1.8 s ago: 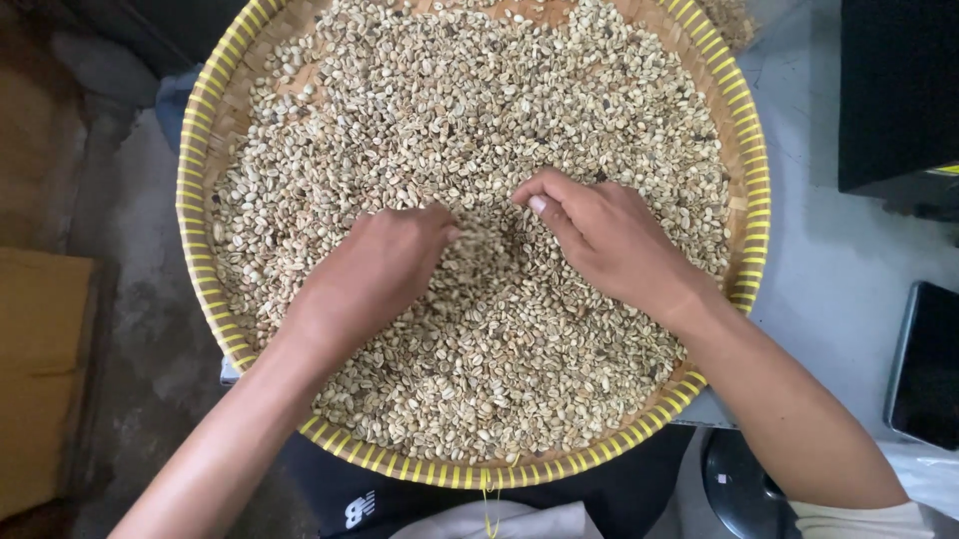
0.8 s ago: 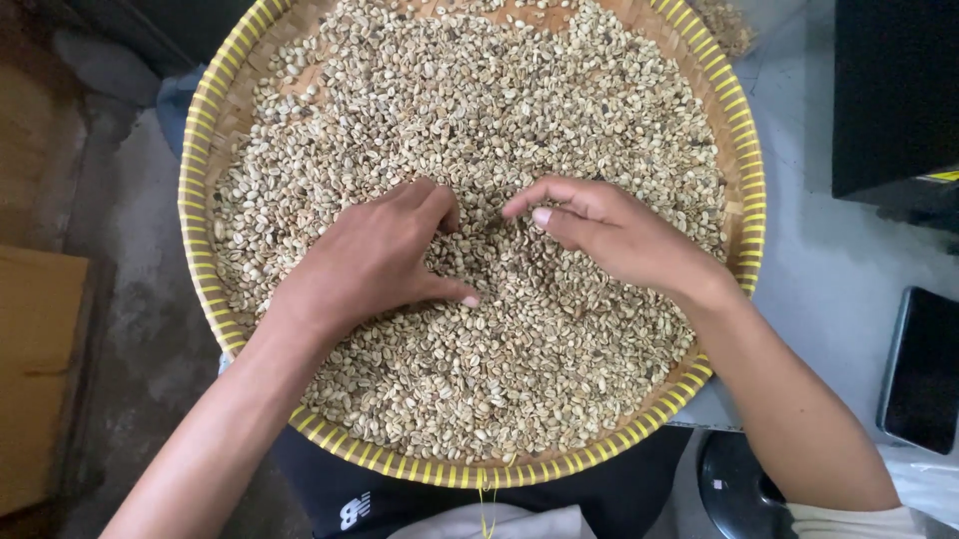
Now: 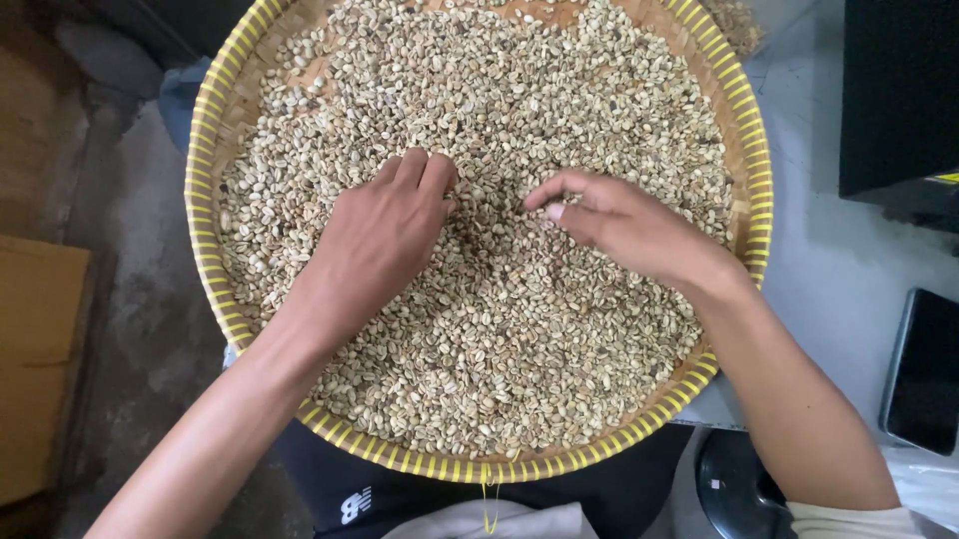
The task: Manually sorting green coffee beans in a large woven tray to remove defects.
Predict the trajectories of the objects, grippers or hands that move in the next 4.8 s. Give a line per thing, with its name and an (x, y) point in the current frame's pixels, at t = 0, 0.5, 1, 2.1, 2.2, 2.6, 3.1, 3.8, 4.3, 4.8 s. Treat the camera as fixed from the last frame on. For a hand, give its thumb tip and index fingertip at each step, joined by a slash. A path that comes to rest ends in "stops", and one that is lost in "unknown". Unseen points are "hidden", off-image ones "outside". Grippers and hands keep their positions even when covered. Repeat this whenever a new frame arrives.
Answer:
left hand: (445, 203)/(432, 188) (465, 239)/(464, 224) (464, 246)/(462, 220) (467, 235)/(470, 216) (477, 254)/(479, 233) (468, 236)/(465, 217) (471, 240)/(468, 217) (466, 249)/(477, 237) (452, 237)/(467, 223) (469, 242)/(486, 231)
right hand: (561, 210)/(529, 203) (539, 245)/(528, 241) (542, 266)/(532, 253) (588, 150)/(597, 172) (588, 142)/(609, 184) (560, 197)/(534, 213) (544, 269)/(533, 259) (590, 176)/(584, 195) (578, 179)/(548, 193) (569, 223)/(556, 219)

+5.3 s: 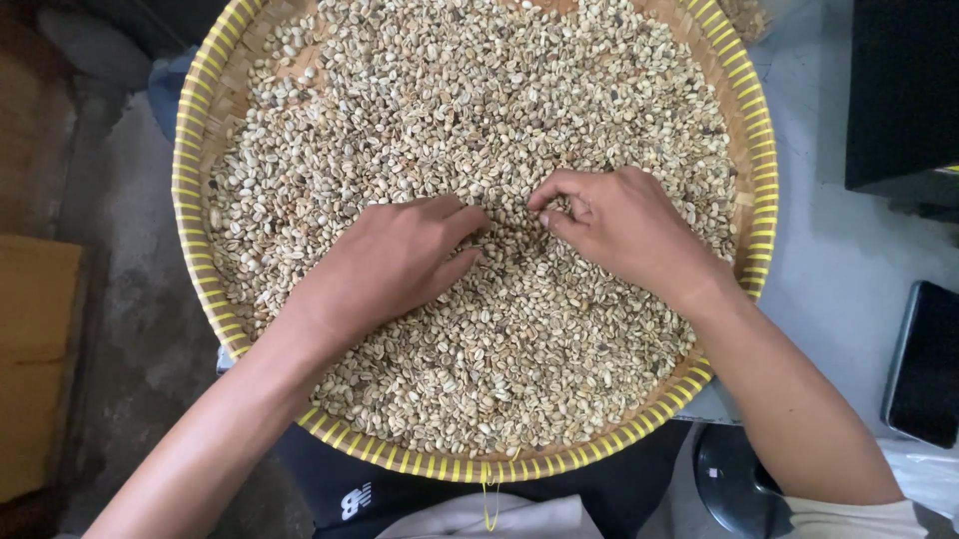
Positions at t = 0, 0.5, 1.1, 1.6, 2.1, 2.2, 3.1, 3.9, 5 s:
left hand: (470, 248)/(476, 225) (466, 242)/(478, 220) (464, 242)/(473, 219) (466, 243)/(477, 228) (474, 231)/(478, 220) (480, 229)/(481, 219) (446, 187)/(447, 187) (476, 206)/(476, 203) (506, 252)/(505, 242)
right hand: (559, 221)/(543, 210) (559, 235)/(539, 226) (541, 249)/(531, 236) (588, 156)/(600, 186) (572, 176)/(542, 196) (573, 176)/(546, 196) (561, 231)/(533, 220) (535, 233)/(526, 227) (591, 150)/(551, 142)

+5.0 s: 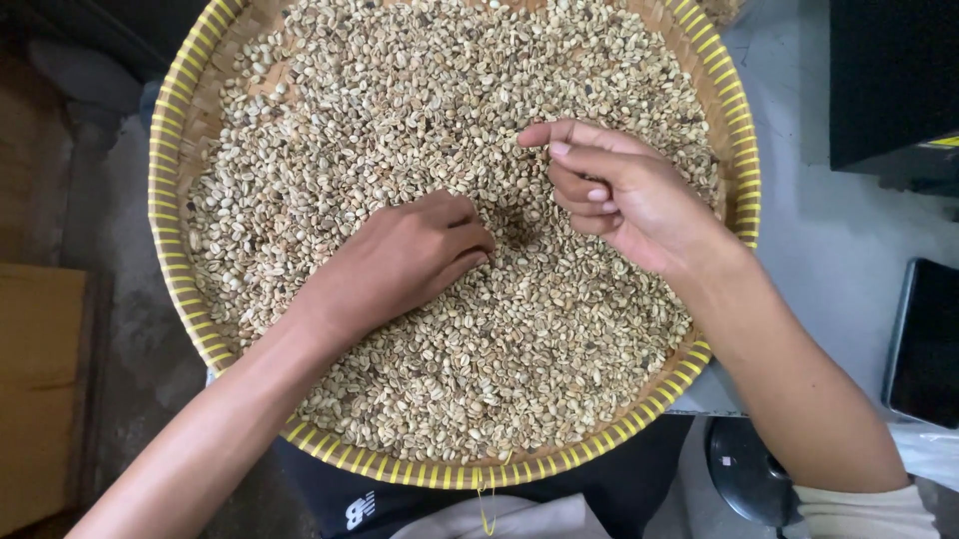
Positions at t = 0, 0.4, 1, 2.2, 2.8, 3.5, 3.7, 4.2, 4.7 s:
left hand: (485, 253)/(485, 243) (487, 242)/(483, 236) (456, 204)/(462, 190) (431, 199)/(428, 174) (450, 208)/(449, 191) (453, 208)/(434, 187) (434, 201)/(433, 183) (459, 234)/(457, 230) (451, 236)/(460, 250)
right hand: (562, 147)/(523, 141) (541, 169)/(510, 168) (534, 195)/(556, 229) (527, 215)/(508, 138) (530, 214)/(510, 190) (529, 224)/(504, 210) (552, 192)/(531, 171) (549, 219)/(526, 231) (557, 207)/(505, 180)

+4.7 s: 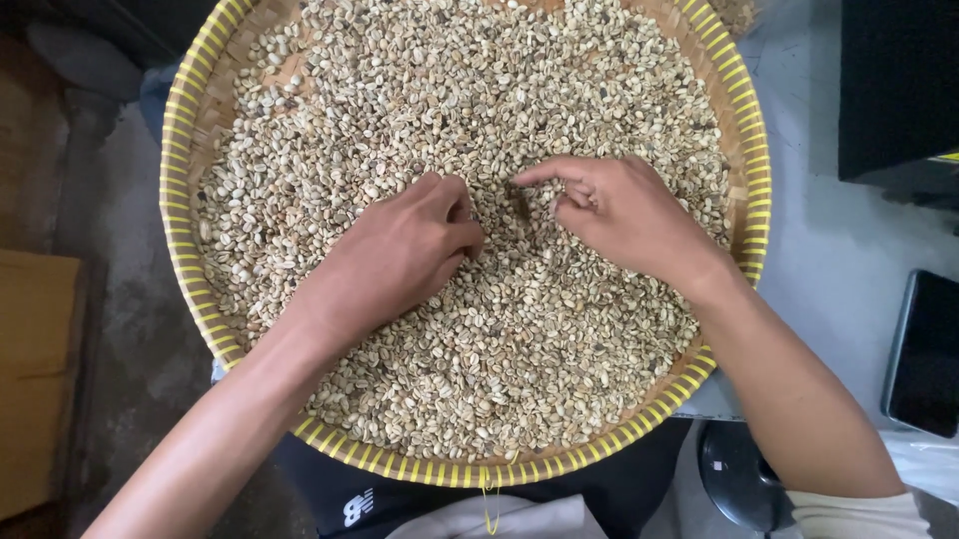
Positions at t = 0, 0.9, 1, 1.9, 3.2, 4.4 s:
left hand: (464, 233)/(471, 247) (461, 215)/(450, 206) (461, 215)/(457, 199) (470, 204)/(471, 198) (500, 214)/(501, 203) (466, 195)/(460, 165)
right hand: (570, 207)/(519, 179) (552, 180)/(545, 208) (554, 167)/(585, 214) (544, 201)/(521, 205) (537, 204)/(525, 222) (667, 92)/(632, 68)

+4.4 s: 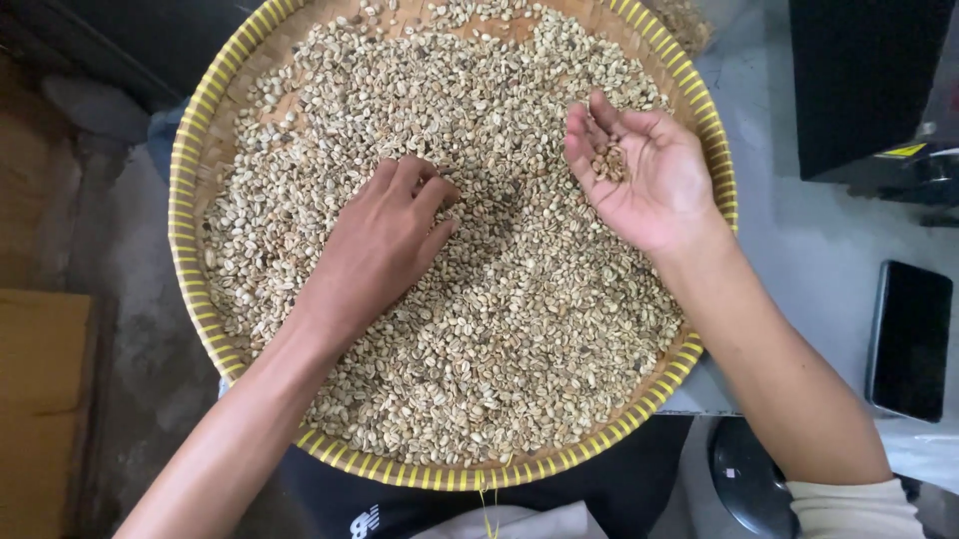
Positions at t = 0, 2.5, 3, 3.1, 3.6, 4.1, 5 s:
left hand: (453, 218)/(447, 192) (457, 213)/(450, 191) (447, 207)/(442, 191) (444, 198)/(440, 184) (446, 190)/(431, 186) (470, 348)/(471, 231) (454, 332)/(432, 208)

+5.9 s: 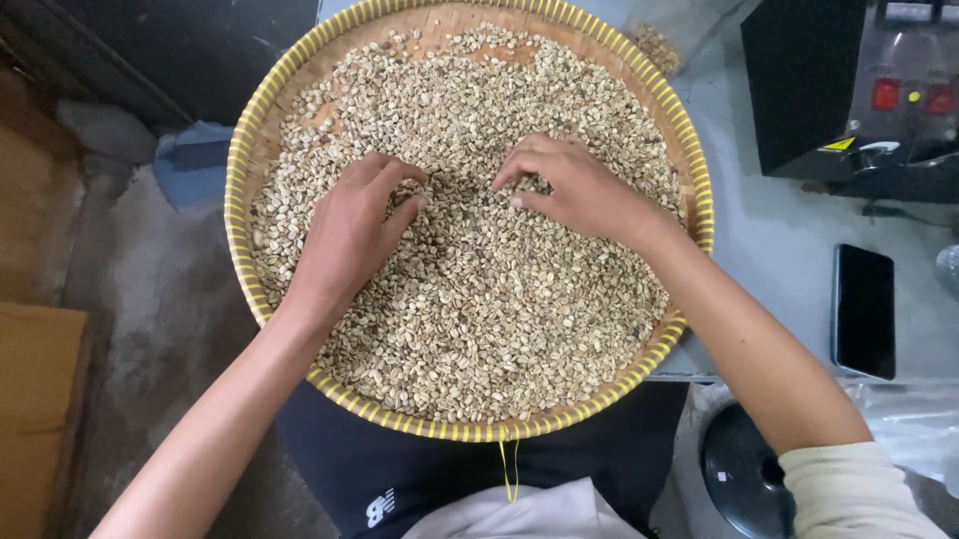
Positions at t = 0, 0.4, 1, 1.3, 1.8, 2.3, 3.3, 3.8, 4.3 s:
left hand: (421, 204)/(423, 182) (444, 228)/(442, 206) (452, 175)/(449, 166) (461, 200)/(460, 183) (448, 182)/(447, 175) (446, 180)/(441, 175) (465, 218)/(464, 184) (454, 204)/(458, 182) (455, 198)/(454, 185)
right hand: (515, 192)/(502, 179) (522, 217)/(512, 206) (517, 249)/(498, 209) (525, 192)/(511, 182) (490, 273)/(481, 264) (479, 285)/(473, 271) (512, 242)/(505, 240) (514, 227)/(499, 210) (529, 205)/(509, 194)

